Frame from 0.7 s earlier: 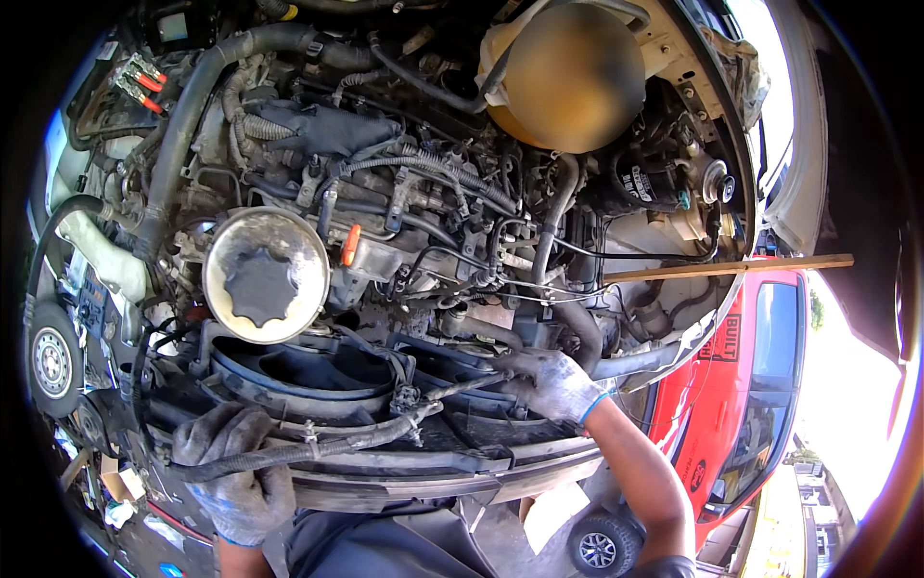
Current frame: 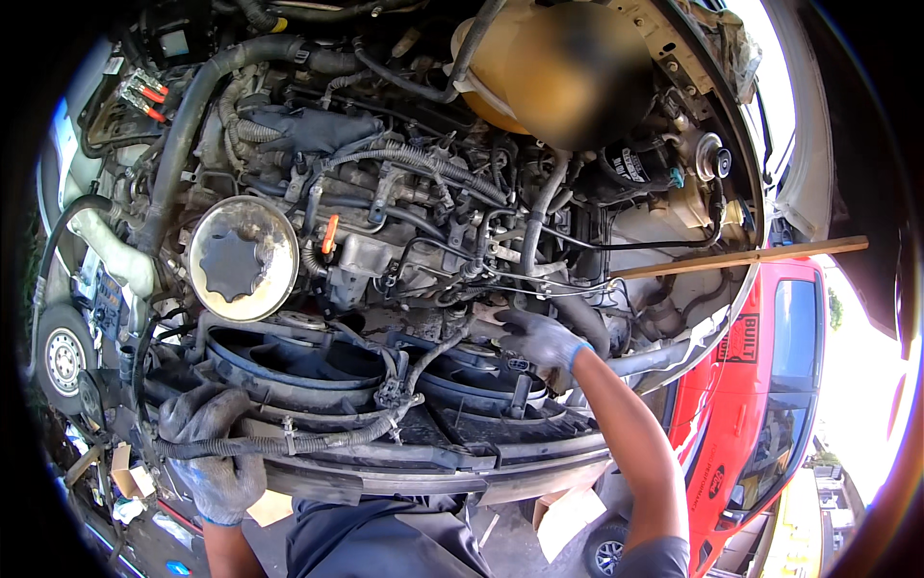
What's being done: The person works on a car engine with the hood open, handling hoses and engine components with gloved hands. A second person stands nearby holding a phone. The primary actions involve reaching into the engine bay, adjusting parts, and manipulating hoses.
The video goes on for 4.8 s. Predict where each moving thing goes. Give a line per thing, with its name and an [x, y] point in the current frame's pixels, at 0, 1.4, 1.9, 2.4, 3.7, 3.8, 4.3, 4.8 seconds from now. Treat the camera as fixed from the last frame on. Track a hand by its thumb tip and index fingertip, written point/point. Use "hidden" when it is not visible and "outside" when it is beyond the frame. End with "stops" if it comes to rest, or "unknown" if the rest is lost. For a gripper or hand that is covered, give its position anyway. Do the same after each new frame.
gray corrugated wiring harness: [361, 436] [378, 459] [383, 459] [384, 460] [371, 447] [374, 451] [365, 441] [365, 445]
left hand: [238, 427]/[236, 400] [239, 445]/[230, 415] [237, 442]/[232, 418] [234, 441]/[228, 424] [231, 437]/[225, 409] [230, 437]/[223, 408] [232, 430]/[220, 401] [232, 432]/[225, 400]
right hand: [501, 346]/[502, 319] [545, 397]/[545, 382] [532, 380]/[526, 362] [540, 389]/[527, 367] [529, 412]/[520, 387] [516, 428]/[506, 405] [514, 432]/[507, 402] [503, 432]/[504, 421]

